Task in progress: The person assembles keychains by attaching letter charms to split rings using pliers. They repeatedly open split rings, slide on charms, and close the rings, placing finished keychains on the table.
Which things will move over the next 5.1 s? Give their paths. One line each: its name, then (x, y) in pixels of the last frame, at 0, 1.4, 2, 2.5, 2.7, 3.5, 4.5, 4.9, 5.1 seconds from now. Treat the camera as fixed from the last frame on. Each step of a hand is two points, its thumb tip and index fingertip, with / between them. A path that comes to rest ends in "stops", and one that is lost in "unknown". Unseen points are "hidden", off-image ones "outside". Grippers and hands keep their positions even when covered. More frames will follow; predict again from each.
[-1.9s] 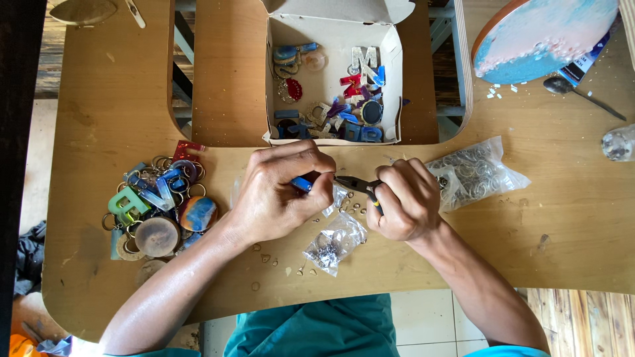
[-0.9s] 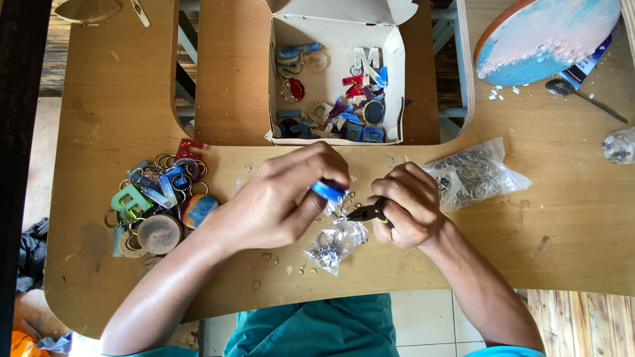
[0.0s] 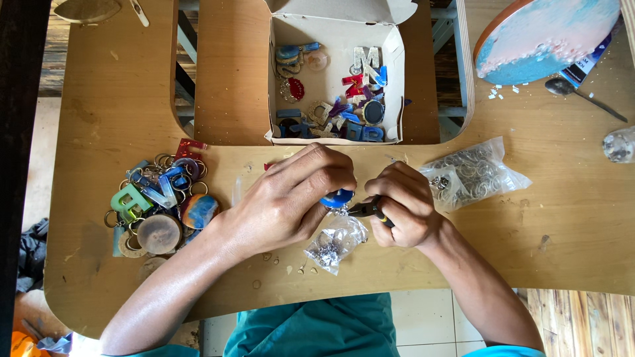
black and yellow needle-nose pliers: (370, 209) (377, 187) (374, 190) (376, 193) (379, 192) (374, 194) (372, 186) (351, 200) (340, 206)
blue resin letter charm: (336, 197) (346, 191) (351, 197) (356, 204) (354, 202) (269, 204) (165, 201) (138, 201) (138, 201)
left hand: (323, 179)/(350, 185) (344, 179)/(348, 173) (350, 182)/(352, 184) (353, 188)/(354, 190) (350, 187)/(350, 189) (257, 193)/(267, 188) (128, 186)/(127, 188) (270, 127)/(267, 118) (331, 91)/(333, 76)
right hand: (375, 198)/(383, 209) (388, 180)/(386, 194) (374, 181)/(373, 189) (376, 187)/(365, 189) (374, 183)/(359, 174) (365, 190)/(354, 188) (362, 179)/(352, 185) (350, 197)/(349, 199) (340, 204)/(339, 201)

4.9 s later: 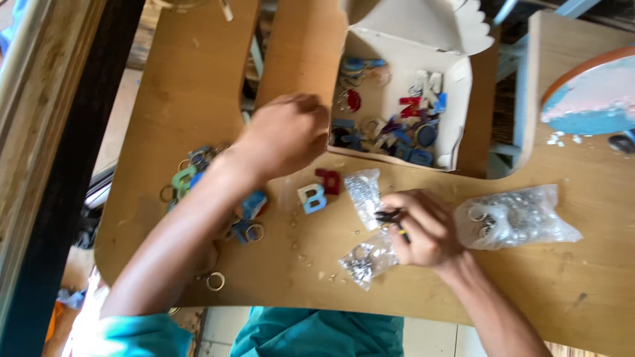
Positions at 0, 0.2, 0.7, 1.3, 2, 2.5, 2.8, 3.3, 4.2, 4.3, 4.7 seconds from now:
black and yellow needle-nose pliers: (394, 220) (385, 224) (381, 220) (473, 204) (581, 233) outside (624, 200) (612, 198) (529, 210) (539, 211) (609, 195)
white and blue letter M charm: (429, 82) (429, 82) (428, 86) (442, 131) (523, 202) (577, 184) (563, 182) (550, 183) (483, 201) (489, 199) (543, 182)
metal split ring with chain: hidden hidden hidden hidden hidden hidden hidden hidden (445, 216) (445, 215) (486, 225)
left hand: (328, 135)/(326, 125) (386, 108)/(391, 95) (411, 86)/(421, 79) (437, 114)/(432, 130) (465, 194)/(458, 205) (443, 224)/(436, 232) (451, 221)/(446, 229) (481, 224)/(496, 220) (442, 217)/(454, 208) (444, 216)/(457, 206) (474, 234)/(485, 229)
right hand: (395, 217)/(391, 218) (387, 223)/(384, 220) (386, 216)/(386, 219) (430, 201)/(429, 191) (515, 211)/(521, 191) (576, 190)/(570, 174) (560, 186)/(555, 172) (548, 187)/(544, 174) (473, 204)/(475, 191) (484, 203)/(485, 189) (543, 188)/(537, 173)

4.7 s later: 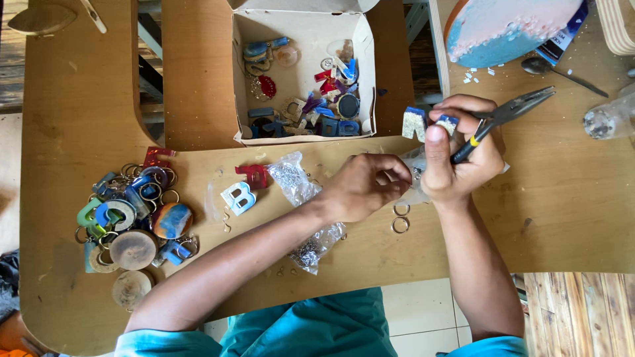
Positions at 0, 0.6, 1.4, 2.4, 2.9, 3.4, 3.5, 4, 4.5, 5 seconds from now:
black and yellow needle-nose pliers: (490, 120) (491, 122) (504, 115) (479, 110) (376, 129) (379, 128) (386, 125) (358, 145) (366, 140) (382, 142)
white and blue letter M charm: (429, 124) (427, 127) (440, 117) (418, 139) (346, 182) (352, 176) (356, 173) (341, 189) (344, 187) (355, 175)
metal split ring with chain: (412, 178) (396, 222) (385, 228) stops
metal split ring with chain: hidden hidden hidden (376, 170) (340, 165) (325, 167) (316, 169) (330, 174) (319, 175) (332, 174)
left hand: (403, 190)/(413, 182) (407, 210)/(415, 209) (409, 174)/(409, 178) (368, 170)/(377, 164) (327, 162)/(340, 159) (317, 160)/(322, 160) (313, 162)/(317, 160) (329, 165)/(331, 168) (306, 170)/(311, 174) (329, 179)/(332, 167)
right hand: (431, 129)/(429, 115) (432, 131)/(431, 116) (444, 121)/(441, 110) (424, 139)/(419, 128) (342, 181)/(333, 149) (344, 175)/(345, 161) (352, 173)/(352, 164) (333, 193)/(331, 179) (338, 188)/(338, 181) (344, 178)/(345, 169)

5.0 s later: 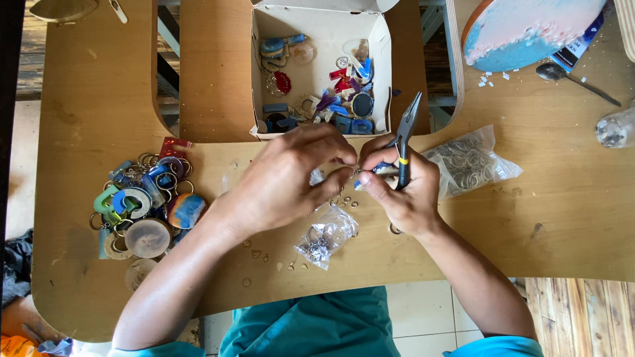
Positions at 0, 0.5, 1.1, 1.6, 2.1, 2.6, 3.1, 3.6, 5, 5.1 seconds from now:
black and yellow needle-nose pliers: (403, 141) (392, 166) (352, 173) (350, 175) (348, 175) (350, 171) (355, 174) (348, 172) (395, 143) (398, 138)
white and blue letter M charm: (374, 173) (371, 178) (347, 179) (344, 180) (339, 181) (339, 182) (339, 184) (339, 185) (367, 157) (366, 155)
metal split ring with chain: (353, 171) (345, 170) (330, 159) hidden hidden hidden (328, 167) (325, 153) (350, 175) (349, 175)
left hand: (350, 175)/(353, 163) (338, 179)/(345, 173) (323, 159)/(324, 158) (315, 165)/(321, 164) (315, 161)/(318, 160) (316, 154)/(319, 159) (310, 166)/(315, 171) (311, 154)/(319, 151) (346, 182)/(344, 180) (344, 176)/(343, 178)
right hand: (364, 175)/(364, 167) (352, 186)/(350, 165) (332, 180)/(339, 157) (332, 182)/(338, 164) (334, 184)/(335, 171) (338, 177)/(345, 163) (349, 165)/(357, 163) (327, 191)/(327, 172) (353, 168)/(357, 133) (356, 167)/(361, 129)

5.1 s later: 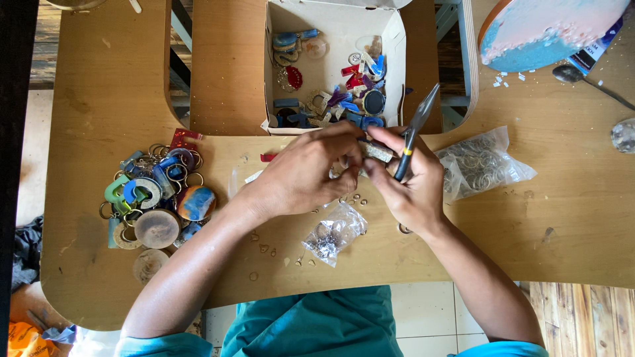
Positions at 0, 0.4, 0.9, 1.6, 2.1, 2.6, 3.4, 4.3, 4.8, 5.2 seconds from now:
black and yellow needle-nose pliers: (412, 134) (438, 130) (438, 145) (440, 152) (447, 154) (447, 156) (444, 160) (373, 167) stops
white and blue letter M charm: (378, 151) (382, 152) (380, 165) (384, 166) (388, 168) (390, 167) (386, 168) (359, 164) (359, 166) hidden
metal split ring with chain: (361, 171) (350, 162) (349, 160) (356, 163) (358, 162) (361, 159) (357, 158) hidden hidden hidden
left hand: (355, 171)/(355, 173) (341, 163)/(347, 157) (340, 160)/(345, 156) (350, 155)/(350, 153) (353, 147)/(354, 149) (354, 147)/(355, 148) (354, 144)/(352, 145) (345, 141)/(342, 146) stops
right hand: (367, 162)/(374, 124) (391, 160)/(390, 143) (386, 175)/(389, 154) (385, 177)/(388, 157) (388, 179)/(391, 159) (389, 177)/(396, 159) (387, 179)/(393, 159) (357, 165)/(366, 160) (357, 163)/(367, 161) (357, 159)/(371, 158)

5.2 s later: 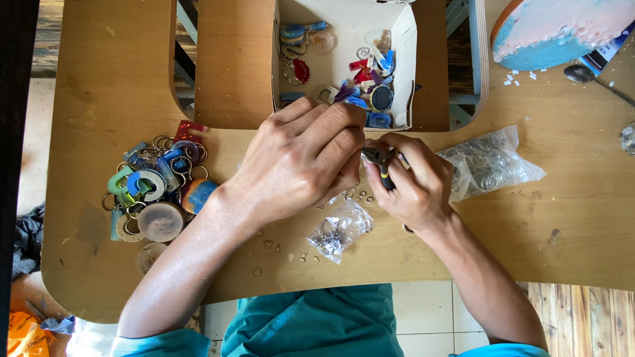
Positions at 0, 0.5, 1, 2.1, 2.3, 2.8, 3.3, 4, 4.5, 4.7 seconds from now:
black and yellow needle-nose pliers: (381, 160) (380, 160) (377, 162) (376, 165) (380, 160) (380, 160) (367, 154) (380, 202) (385, 167) (384, 167)
left hand: (359, 140)/(353, 138) (349, 133)/(349, 135) (338, 142)/(347, 141) (334, 148)/(350, 144) (348, 151)/(349, 149) (361, 159)/(366, 159) (336, 150)/(343, 152) (360, 193)/(375, 193) (361, 160)/(362, 160) (354, 156)/(353, 154)
right hand: (367, 156)/(381, 155) (367, 154)/(369, 144) (365, 158)/(374, 158) (380, 155)/(359, 145) (368, 156)/(370, 145) (368, 160)/(377, 161) (375, 165)/(375, 161) (386, 219)/(393, 227) (381, 192)/(373, 196) (375, 187)/(369, 192)

